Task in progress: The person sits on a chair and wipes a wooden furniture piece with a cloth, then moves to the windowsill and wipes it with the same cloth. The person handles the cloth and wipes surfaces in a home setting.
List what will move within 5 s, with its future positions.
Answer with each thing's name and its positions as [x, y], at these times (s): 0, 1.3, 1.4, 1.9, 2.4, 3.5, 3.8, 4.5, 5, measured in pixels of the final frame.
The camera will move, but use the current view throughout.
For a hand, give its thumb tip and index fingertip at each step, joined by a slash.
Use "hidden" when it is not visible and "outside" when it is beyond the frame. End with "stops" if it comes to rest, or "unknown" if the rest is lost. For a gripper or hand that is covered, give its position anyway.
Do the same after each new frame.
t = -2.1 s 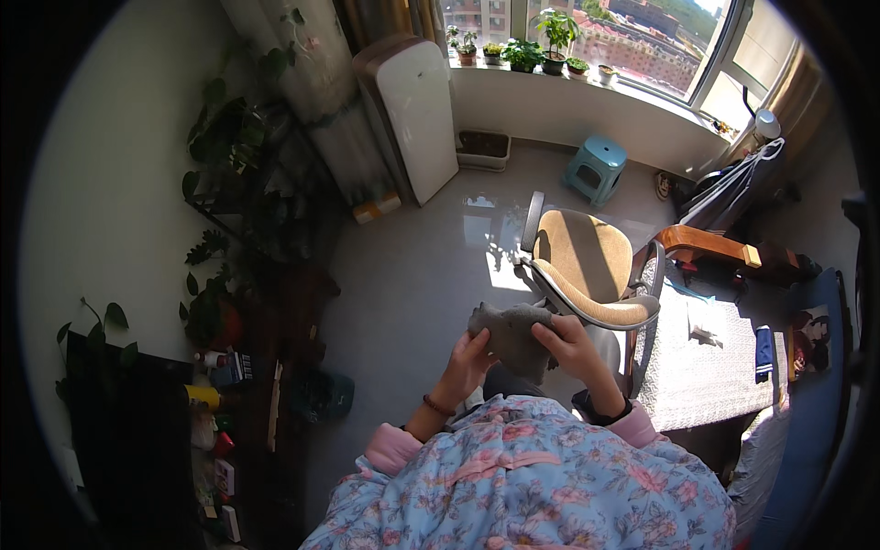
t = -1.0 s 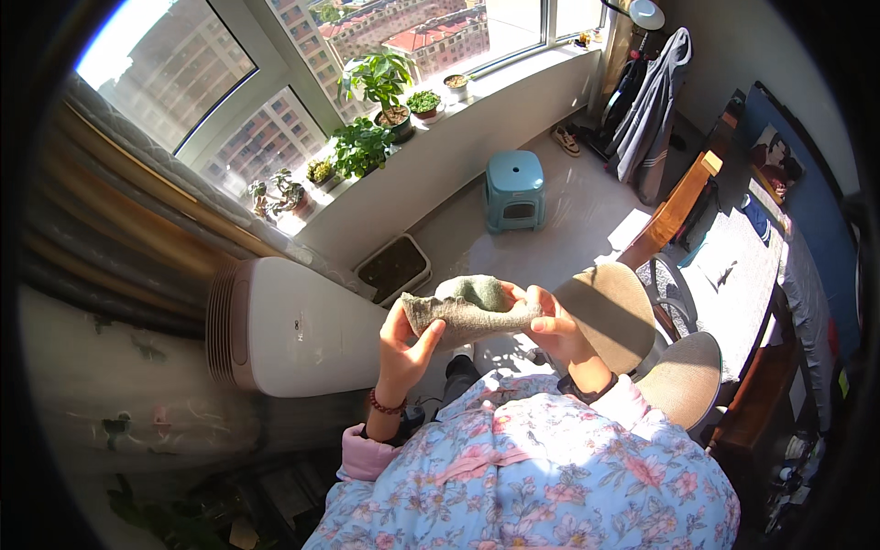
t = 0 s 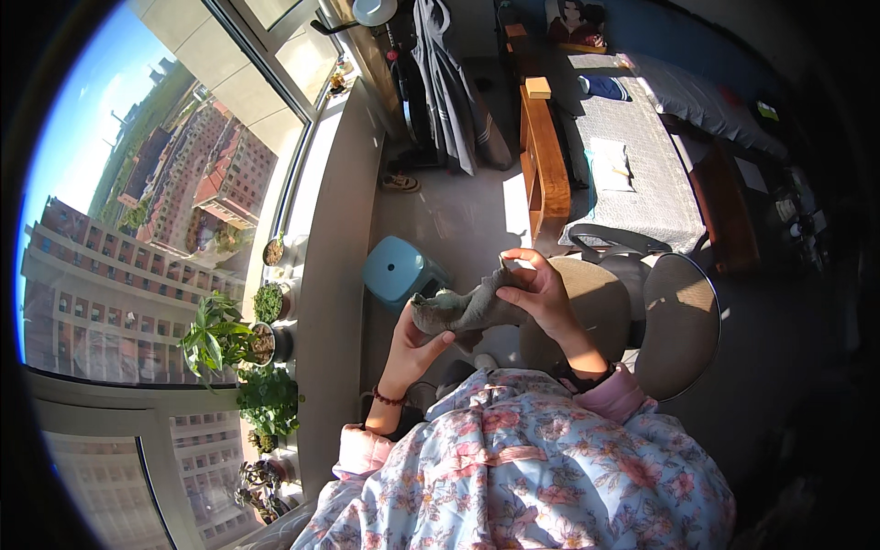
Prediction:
gray-green cleaning cloth: [465, 311] [494, 153] [494, 147] [545, 114] [550, 170] [548, 174] [547, 165] [551, 169] [548, 155]
left hand: [453, 335]/[444, 300] [480, 155]/[477, 151] [481, 151]/[477, 149] [526, 123]/[524, 119] [543, 199]/[542, 194] [565, 193]/[562, 191] [561, 182]/[559, 183] [536, 179]/[535, 176] [492, 187]/[492, 185]
right hand: [501, 294]/[503, 255] [501, 166]/[508, 160] [503, 158]/[516, 151] [562, 120]/[565, 115] [569, 196]/[575, 195] [529, 148]/[539, 152] [538, 138]/[542, 139] [544, 177]/[545, 160] [533, 159]/[538, 140]

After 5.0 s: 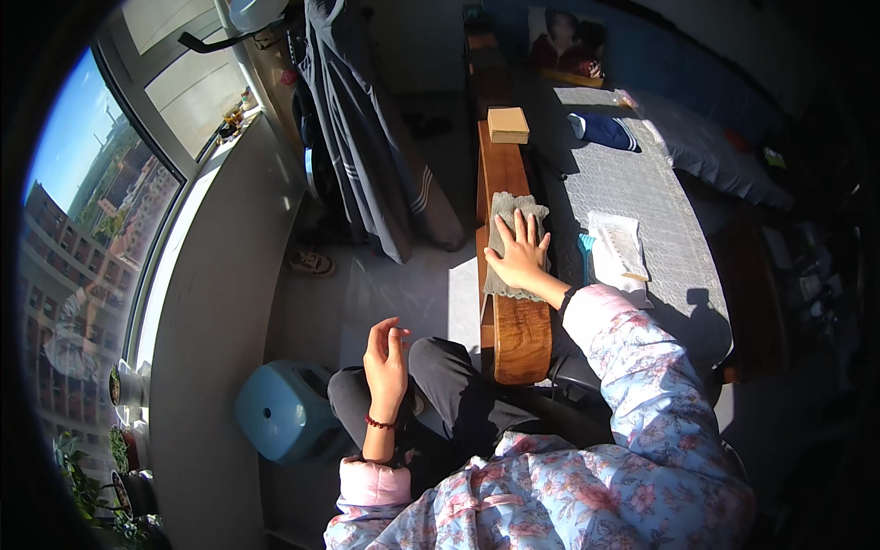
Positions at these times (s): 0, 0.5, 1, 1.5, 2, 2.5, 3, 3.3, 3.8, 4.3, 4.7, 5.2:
gray-green cleaning cloth: [517, 247] [521, 284] [515, 201] [511, 173] [525, 273] [521, 251] [515, 190] [514, 198] [532, 293] [529, 327] [528, 354] [533, 335]
left hand: [395, 328]/[399, 321] [384, 291]/[389, 286] [406, 292]/[408, 290] [414, 287]/[412, 286] [415, 286]/[413, 285] [417, 288]/[415, 287] [426, 295]/[423, 294] [438, 302]/[435, 301] [463, 309]/[459, 307] [458, 319]/[453, 313] [448, 324]/[443, 317] [444, 334]/[438, 326]
right hand: [488, 256]/[500, 219] [493, 306]/[498, 256] [487, 206]/[493, 177] [490, 176]/[494, 150] [500, 292]/[501, 250] [498, 261]/[497, 221] [492, 196]/[495, 162] [491, 198]/[505, 171] [504, 296]/[533, 262] [510, 343]/[552, 287] [508, 354]/[581, 334] [518, 335]/[576, 303]

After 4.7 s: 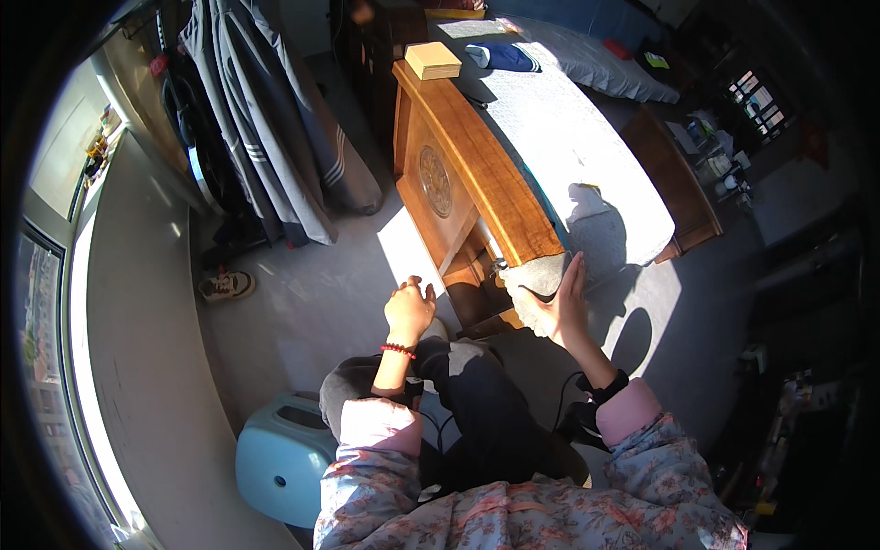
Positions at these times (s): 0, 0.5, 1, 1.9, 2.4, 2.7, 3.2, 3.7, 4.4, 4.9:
gray-green cleaning cloth: [538, 286] [529, 266] [495, 198] [529, 321] [537, 303] [525, 261] [516, 238] [530, 274] [478, 157] [461, 136]
left hand: [431, 288]/[418, 283] [431, 299]/[418, 295] [445, 297]/[432, 290] [433, 295]/[421, 289] [443, 290]/[431, 282] [444, 291]/[433, 284] [442, 291]/[431, 285] [449, 299]/[437, 292] [460, 281]/[449, 276] [422, 267]/[411, 264]
right hand: [517, 293]/[582, 250] [514, 271]/[561, 222] [481, 208]/[523, 155] [493, 321]/[555, 309] [519, 295]/[579, 266] [519, 255]/[552, 211] [509, 243]/[541, 192] [517, 279]/[563, 221] [449, 163]/[491, 122] [441, 144]/[476, 99]

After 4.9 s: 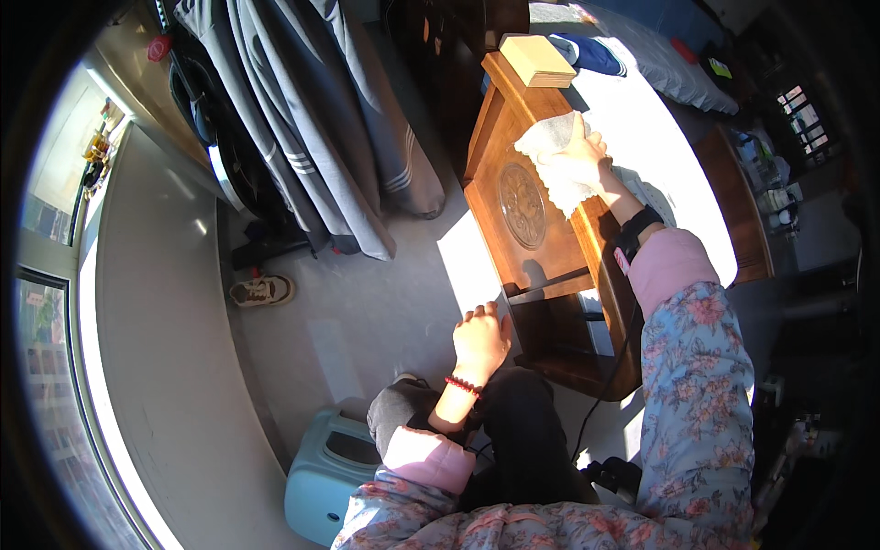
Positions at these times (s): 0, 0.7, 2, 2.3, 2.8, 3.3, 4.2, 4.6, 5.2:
gray-green cleaning cloth: [558, 158] [612, 317] [606, 281] [606, 281] [603, 279] [604, 278] [557, 154] [536, 117] [583, 215]
left hand: [506, 317]/[493, 311] [519, 358]/[508, 348] [591, 488]/[581, 473] [585, 466]/[582, 458] [619, 443]/[614, 437] [608, 385]/[598, 393] [551, 334]/[548, 339] [533, 322]/[532, 325] [516, 349]/[512, 349]
right hand: [536, 166]/[578, 113] [616, 317]/[648, 266] [593, 302]/[626, 258] [595, 300]/[619, 267] [591, 296]/[601, 283] [594, 292]/[599, 287] [527, 145]/[538, 148] [517, 119]/[552, 97] [568, 224]/[620, 173]

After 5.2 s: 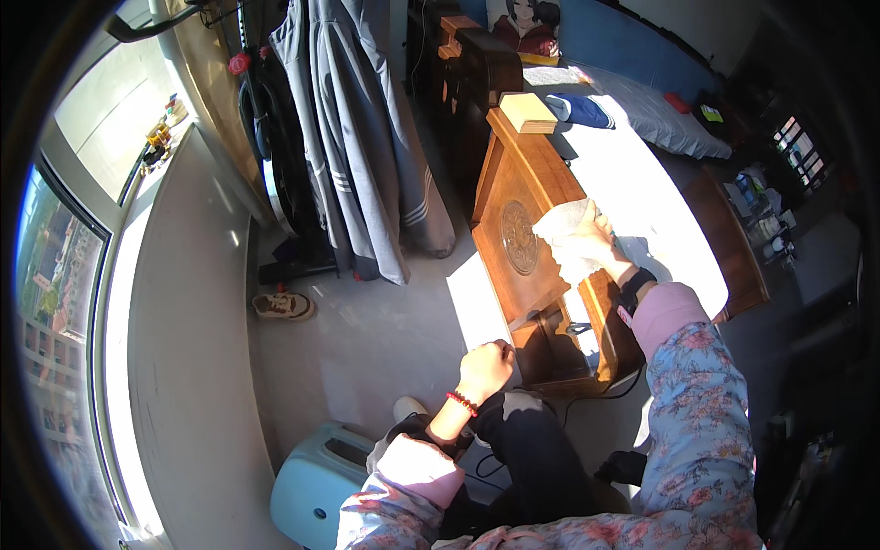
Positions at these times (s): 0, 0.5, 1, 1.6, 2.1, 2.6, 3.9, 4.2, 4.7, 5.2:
gray-green cleaning cloth: [569, 238] [609, 343] [603, 335] [569, 257] [541, 195] [532, 175] [602, 365] [554, 378] [530, 387] [519, 396]
left hand: [511, 348]/[508, 352] [534, 382]/[529, 382] [558, 388]/[552, 386] [566, 354]/[553, 358] [533, 319]/[521, 321] [537, 335]/[519, 342] [546, 441]/[530, 450] [541, 448]/[526, 458] [534, 441]/[521, 453] [518, 424]/[504, 439]
right hand: [556, 245]/[599, 202] [596, 355]/[646, 304] [587, 344]/[631, 287] [552, 262]/[595, 211] [526, 195]/[568, 159] [518, 181]/[553, 142] [562, 366]/[618, 354] [515, 380]/[526, 367] [514, 389]/[512, 382] [516, 391]/[508, 389]

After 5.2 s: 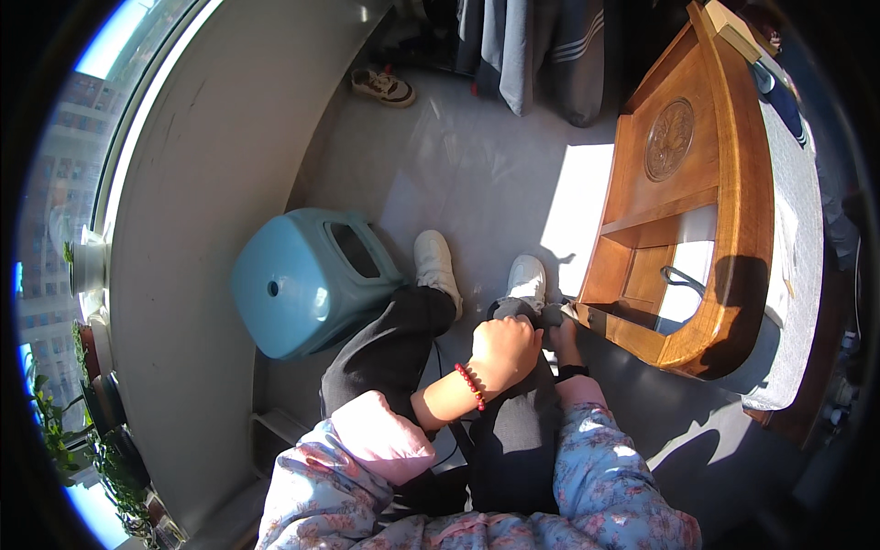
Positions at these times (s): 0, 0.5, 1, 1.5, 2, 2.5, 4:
gray-green cleaning cloth: [561, 316] [619, 342] [681, 352] [718, 293] [723, 138] [718, 86] [730, 242]
left hand: [541, 332]/[513, 336] [581, 282]/[552, 281] [590, 263]/[556, 257] [599, 255]/[567, 247] [595, 235]/[565, 229] [580, 222]/[550, 215] [441, 200]/[466, 191]
right hand: [562, 309]/[555, 301] [605, 320]/[631, 331] [667, 314]/[739, 354] [690, 280]/[758, 255] [700, 123]/[752, 108] [696, 71]/[739, 64] [710, 241]/[746, 184]

